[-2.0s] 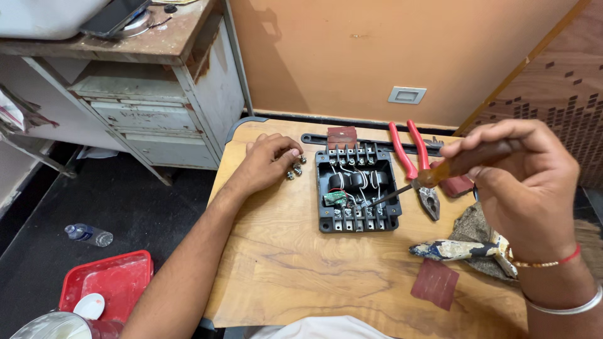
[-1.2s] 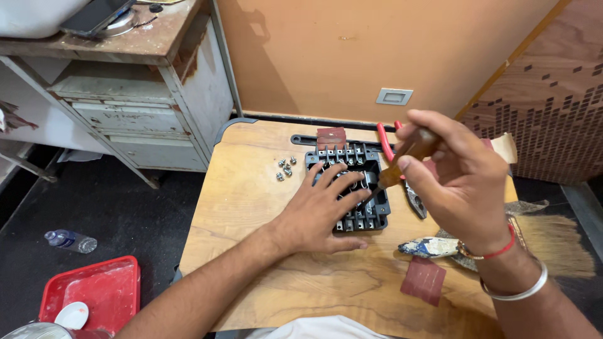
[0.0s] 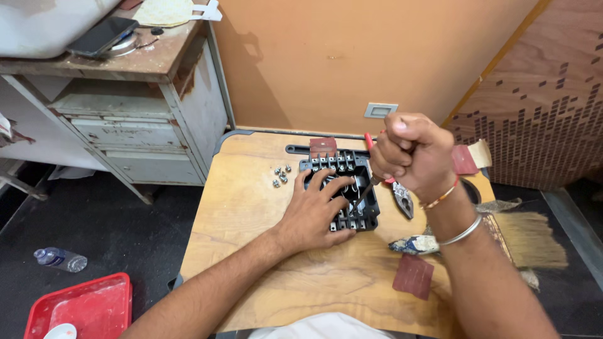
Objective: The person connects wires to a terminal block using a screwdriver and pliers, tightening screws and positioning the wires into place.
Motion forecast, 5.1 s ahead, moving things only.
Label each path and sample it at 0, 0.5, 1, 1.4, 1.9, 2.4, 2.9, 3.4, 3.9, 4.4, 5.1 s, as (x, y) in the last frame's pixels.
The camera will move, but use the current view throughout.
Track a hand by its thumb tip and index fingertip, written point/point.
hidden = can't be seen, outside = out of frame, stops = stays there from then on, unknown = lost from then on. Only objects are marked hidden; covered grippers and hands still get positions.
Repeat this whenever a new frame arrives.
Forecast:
amber-handled screwdriver: (376, 179) (378, 164) (383, 177) (377, 176) (376, 174) (377, 180) (374, 159) (373, 168) (373, 171) (374, 173) (382, 186)
left hand: (351, 235)/(343, 207) (359, 240)/(345, 205) (374, 199)/(375, 192) (371, 203)/(372, 194) (371, 206)/(369, 199) (373, 209)/(364, 192) (371, 202)/(360, 191) (372, 201)/(362, 191) (369, 198)/(361, 192) (380, 217)/(353, 194) (357, 237)/(350, 205)
right hand: (402, 119)/(411, 144) (387, 145)/(396, 125) (384, 163)/(380, 112) (393, 181)/(387, 174) (390, 177)/(374, 159) (373, 167)/(388, 143) (361, 177)/(377, 124) (383, 181)/(367, 138) (394, 169)/(371, 153) (380, 167)/(381, 146) (383, 202)/(385, 174)

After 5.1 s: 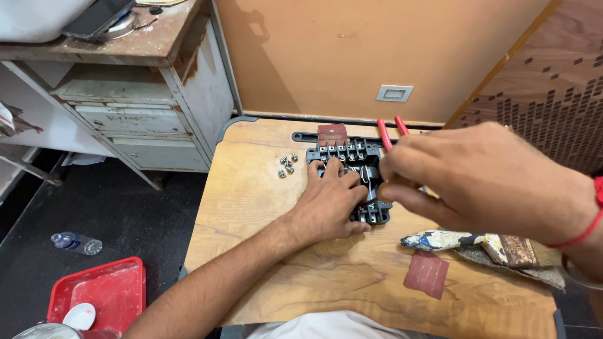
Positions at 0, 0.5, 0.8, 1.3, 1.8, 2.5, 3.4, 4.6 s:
amber-handled screwdriver: (392, 184) (389, 187) (390, 189) (390, 196) (436, 159) (462, 181) (459, 189) (449, 178)
small terminal screw: hidden hidden hidden hidden (361, 205) (366, 199) hidden (283, 158)
left hand: (364, 234)/(357, 200) (364, 232)/(355, 204) (364, 232)/(354, 200) (370, 226)/(360, 203) (345, 181)/(347, 176) (359, 198)/(359, 194) (357, 193)/(362, 188) (286, 154)/(285, 151)
right hand: (393, 201)/(396, 171) (421, 200)/(400, 181) (404, 210)/(394, 182) (410, 217)/(399, 195) (452, 175)/(449, 162) (492, 190)/(489, 185) (487, 197)/(490, 192) (481, 167)/(506, 135)

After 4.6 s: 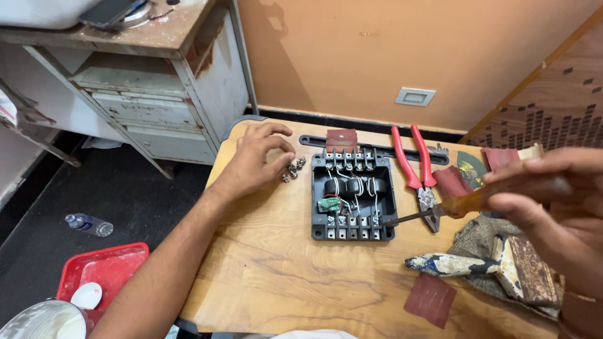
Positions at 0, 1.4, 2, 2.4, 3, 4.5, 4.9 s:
amber-handled screwdriver: (466, 203) (414, 200) (412, 181) (410, 186) (412, 194) (400, 189) (404, 188)
left hand: (291, 160)/(290, 157) (370, 253)/(373, 221) (372, 250)/(372, 216) (387, 232)/(381, 201) (398, 213)/(404, 201) (407, 226)/(399, 216) (403, 220)/(402, 211)
right hand: (505, 195)/(538, 160) (412, 171)/(439, 155) (398, 167)/(395, 189) (415, 163)/(431, 146) (425, 169)/(450, 160) (428, 206)/(398, 168) (415, 211)/(402, 169)

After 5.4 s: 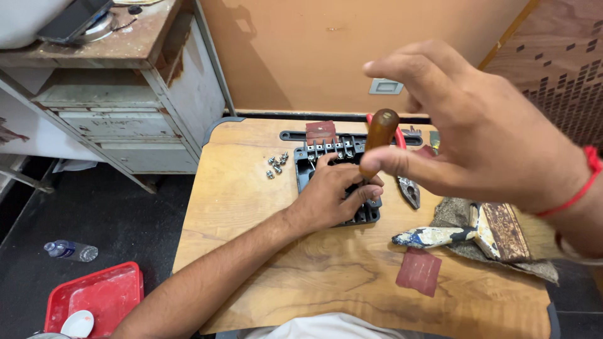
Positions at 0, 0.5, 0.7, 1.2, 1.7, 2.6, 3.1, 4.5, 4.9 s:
amber-handled screwdriver: (373, 155) (378, 148) (370, 154) (381, 159) (391, 171) (395, 178) (395, 185) (450, 171) (451, 172)
small terminal screw: hidden hidden hidden hidden hidden hidden hidden (357, 198) (312, 174)
left hand: (377, 193)/(376, 188) (373, 193)/(377, 185) (374, 194)/(375, 187) (373, 193)/(377, 188) (384, 205)/(379, 196) (365, 229)/(352, 201) (365, 227)/(356, 195) (362, 208)/(359, 200) (324, 150)/(311, 150)
right hand: (370, 160)/(376, 74) (383, 158)/(389, 120) (393, 154)/(377, 114) (387, 147)/(392, 84) (383, 158)/(399, 135) (391, 187)/(389, 158) (408, 200)/(388, 183) (475, 180)/(480, 165) (478, 182)/(485, 146)

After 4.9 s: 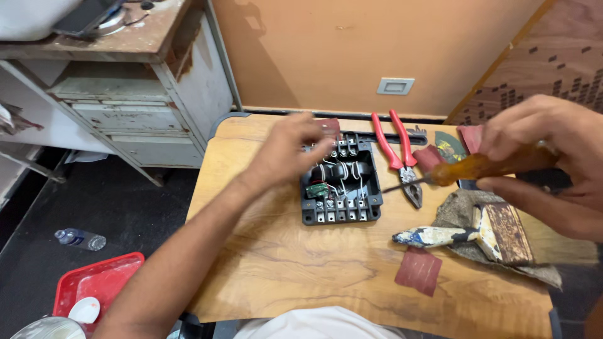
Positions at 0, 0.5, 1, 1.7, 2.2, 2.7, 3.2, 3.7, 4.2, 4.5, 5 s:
amber-handled screwdriver: (459, 170) (411, 165) (402, 161) (393, 168) (404, 161) (412, 159) (384, 168) (377, 170) (375, 177) (377, 176) (380, 160)
flat metal terminal strip: (363, 214) (363, 214) (363, 214) (363, 214) (364, 209) (276, 176) (273, 180) stops
small terminal screw: (318, 170) (269, 141) hidden hidden hidden hidden hidden hidden hidden hidden hidden
left hand: (331, 146)/(318, 146) (275, 138)/(274, 136) (360, 226)/(342, 171) (360, 229)/(355, 188) (359, 227)/(361, 225) (284, 173)/(277, 170) (333, 215)/(317, 177) (353, 230)/(345, 190) (351, 226)/(347, 192) (352, 231)/(347, 194) (353, 233)/(350, 234)
right hand: (487, 182)/(495, 145) (439, 153)/(445, 110) (422, 150)/(430, 116) (407, 166)/(418, 128) (421, 149)/(440, 111) (431, 147)/(462, 107) (400, 162)/(413, 125) (392, 166)/(405, 130) (385, 173)/(398, 140) (387, 169)/(397, 130) (388, 144)/(406, 104)

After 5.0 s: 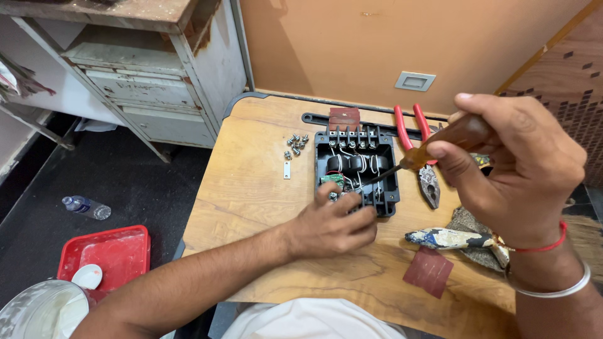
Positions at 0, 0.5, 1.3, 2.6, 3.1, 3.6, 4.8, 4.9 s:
amber-handled screwdriver: (420, 155) (423, 160) (394, 175) (410, 162) (408, 161) (404, 164) (387, 170) (384, 171)
flat metal terminal strip: (360, 205) (360, 205) (358, 215) (296, 161) (271, 160) hidden (268, 163) (268, 163)
left hand: (369, 229)/(366, 229) (296, 148)/(293, 144) (366, 231)/(358, 183) (310, 161)/(315, 153) (290, 172)/(278, 152) (297, 143)/(290, 139) (344, 228)/(342, 190) (344, 225)/(341, 189)
right hand: (430, 138)/(461, 96) (431, 140)/(463, 97) (397, 162)/(416, 126) (423, 143)/(451, 103) (421, 146)/(446, 105) (417, 146)/(440, 106) (399, 155)/(422, 115) (399, 157)/(422, 120)

